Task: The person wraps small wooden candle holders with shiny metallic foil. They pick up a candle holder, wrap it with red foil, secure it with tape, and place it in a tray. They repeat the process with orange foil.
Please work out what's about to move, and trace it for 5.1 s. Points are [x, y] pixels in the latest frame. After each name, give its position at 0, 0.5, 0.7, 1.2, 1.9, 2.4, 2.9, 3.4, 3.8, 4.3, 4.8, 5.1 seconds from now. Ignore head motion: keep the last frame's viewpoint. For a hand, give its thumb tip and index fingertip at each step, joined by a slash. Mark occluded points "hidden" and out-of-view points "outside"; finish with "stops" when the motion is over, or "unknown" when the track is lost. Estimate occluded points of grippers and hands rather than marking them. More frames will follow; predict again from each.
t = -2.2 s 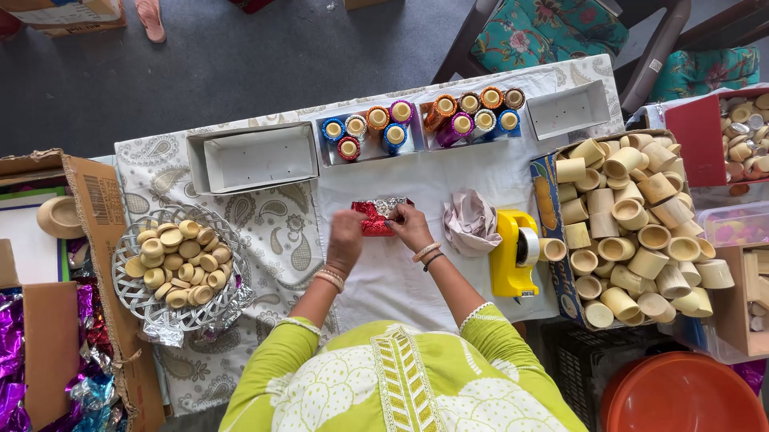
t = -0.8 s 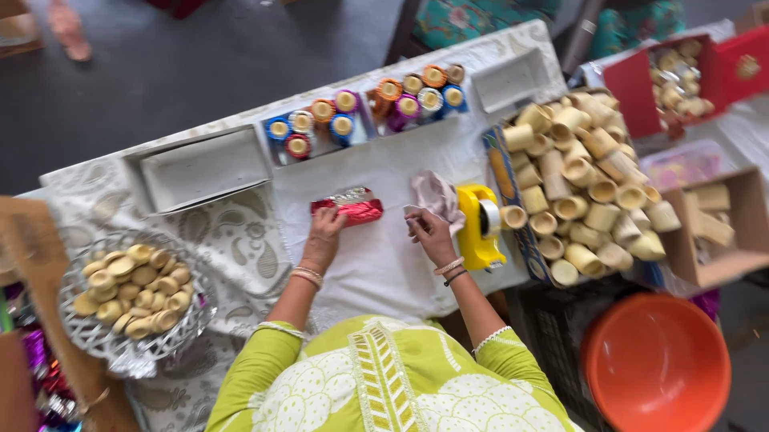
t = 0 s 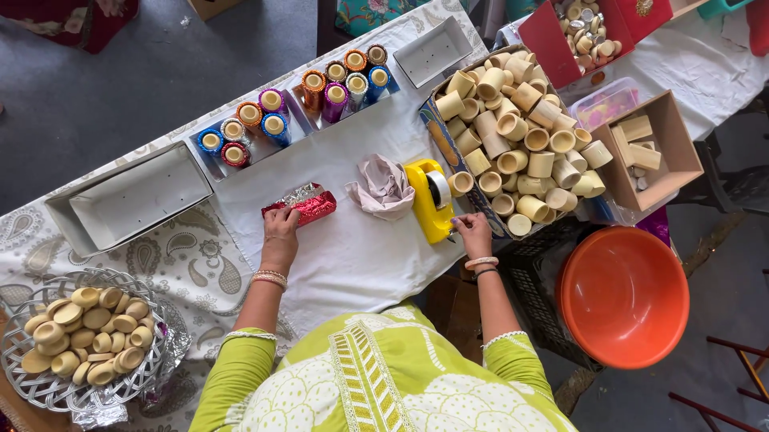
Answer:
right hand: [453, 219]/[455, 220] [461, 224]/[459, 219] [462, 228]/[469, 222] [464, 236]/[468, 234] [446, 250]/[449, 249] [324, 210]/[325, 208] [305, 208]/[306, 203] [305, 207]/[310, 207] [312, 191]/[314, 186] [298, 202]/[290, 191] [305, 212]/[301, 209] [316, 218]/[305, 211]

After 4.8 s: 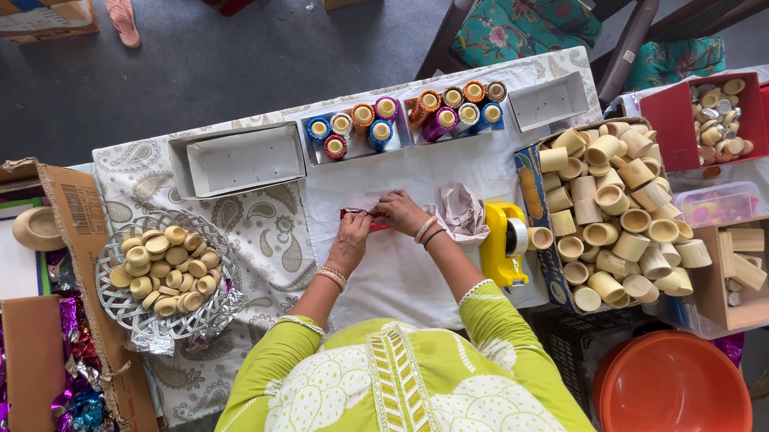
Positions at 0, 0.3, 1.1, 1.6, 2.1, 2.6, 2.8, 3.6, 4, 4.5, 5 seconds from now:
left hand: [361, 230]/[369, 215] [357, 225]/[366, 213] [356, 215]/[359, 214] [367, 229]/[362, 219] [358, 228]/[370, 209] [359, 229]/[370, 211] stops
right hand: [376, 216]/[372, 212] [382, 224]/[375, 215] [381, 219]/[369, 212] [379, 219]/[376, 213] [381, 224]/[381, 215] [395, 233]/[399, 220] [449, 238]/[451, 234] [516, 265]/[519, 264] [524, 270]/[521, 271] [523, 271]/[527, 269] [519, 277]/[521, 276]

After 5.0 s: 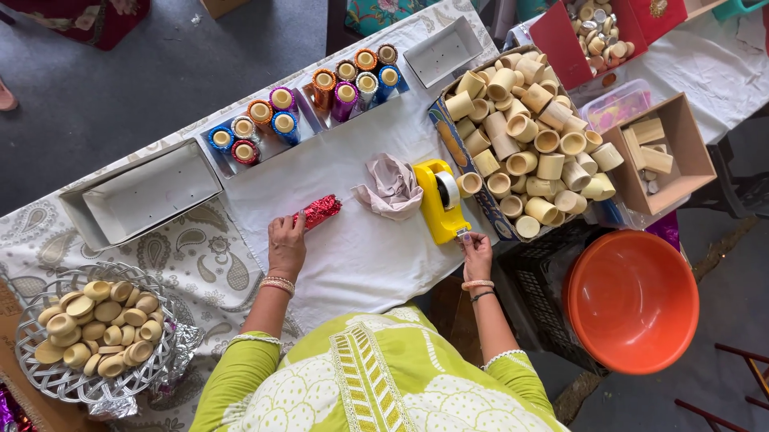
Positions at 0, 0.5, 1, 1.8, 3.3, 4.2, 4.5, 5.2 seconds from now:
red foil-wrapped candle holder: [314, 214] [312, 216] [311, 218] [308, 223] [304, 222] [299, 220] [300, 223] [298, 231]
left hand: [301, 229]/[301, 212] [300, 230]/[301, 215] [299, 235]/[300, 219] [299, 239]/[303, 227] [297, 234]/[300, 223] [294, 235]/[296, 219] [293, 234]/[296, 226] [294, 237]/[292, 220]
right hand: [468, 234]/[470, 233] [465, 237]/[468, 235] [431, 257]/[434, 255] [311, 205]/[317, 200] [310, 219]/[303, 210] [303, 226]/[299, 218] [306, 218]/[303, 215] [310, 231]/[294, 221]

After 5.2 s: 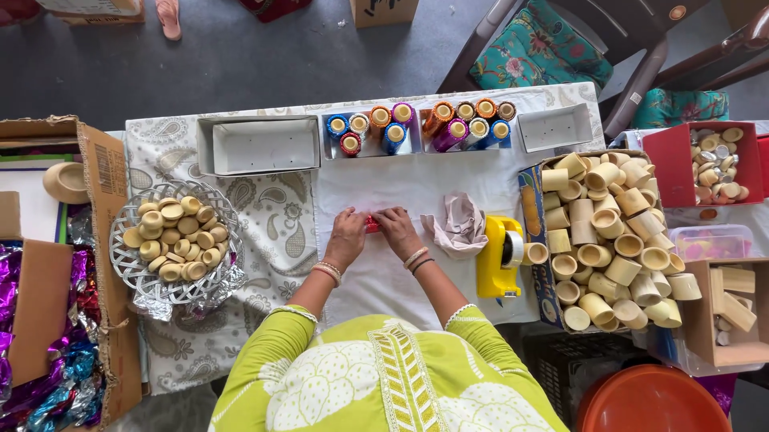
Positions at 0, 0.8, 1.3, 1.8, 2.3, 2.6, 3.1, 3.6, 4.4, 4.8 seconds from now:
right hand: [380, 227]/[371, 213] [382, 227]/[373, 216] [379, 226]/[374, 215] [381, 223]/[386, 217] [379, 225]/[386, 208] [381, 221]/[384, 205] [383, 223]/[385, 217] [379, 227]/[380, 218] [379, 224]/[375, 211] [376, 228]/[372, 220]

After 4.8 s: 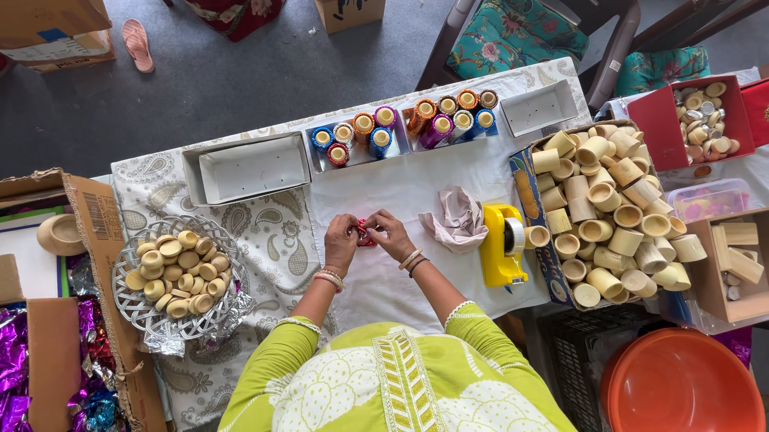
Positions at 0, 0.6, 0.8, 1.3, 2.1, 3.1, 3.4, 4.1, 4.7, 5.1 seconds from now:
left hand: [355, 228]/[355, 223] [361, 231]/[360, 227] [362, 232]/[359, 220] [363, 230]/[362, 225] [356, 247]/[361, 230] [352, 241]/[352, 227] [359, 235]/[359, 218] [362, 246]/[362, 229] [359, 250]/[362, 228] [355, 243]/[363, 229]
right hand: [370, 231]/[365, 224] [366, 229]/[362, 220] [366, 231]/[365, 224] [367, 231]/[369, 220] [369, 227]/[367, 220] [368, 231]/[361, 221] [365, 230]/[363, 222] [368, 240]/[364, 230] [376, 246]/[365, 227] [429, 249]/[423, 237]

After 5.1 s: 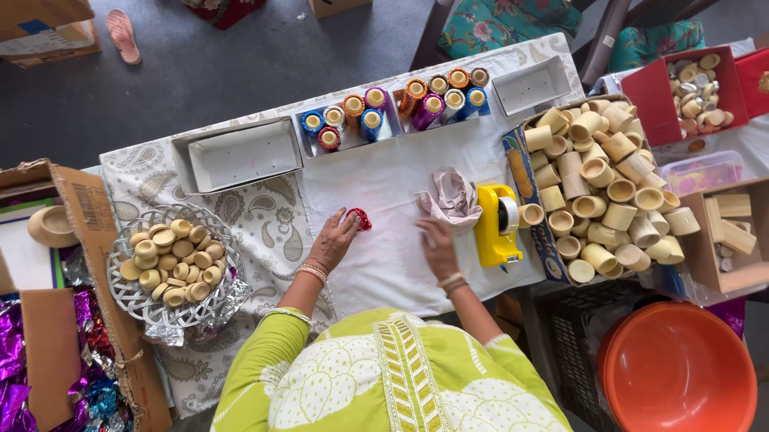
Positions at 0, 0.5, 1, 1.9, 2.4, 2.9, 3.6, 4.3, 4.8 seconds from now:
red foil-wrapped candle holder: [358, 220] [351, 207] stops
left hand: [350, 232]/[358, 218] [347, 216]/[349, 207] [344, 222]/[353, 205] [343, 224]/[353, 205] [342, 227]/[352, 206] [343, 229]/[353, 206] stops
right hand: [423, 235]/[418, 223] [520, 267]/[525, 256] [514, 251]/[519, 250] [522, 260]/[530, 260] [513, 266]/[517, 264] [512, 266]/[513, 267] [362, 202]/[364, 202] [353, 200]/[359, 192] [357, 203]/[361, 193]

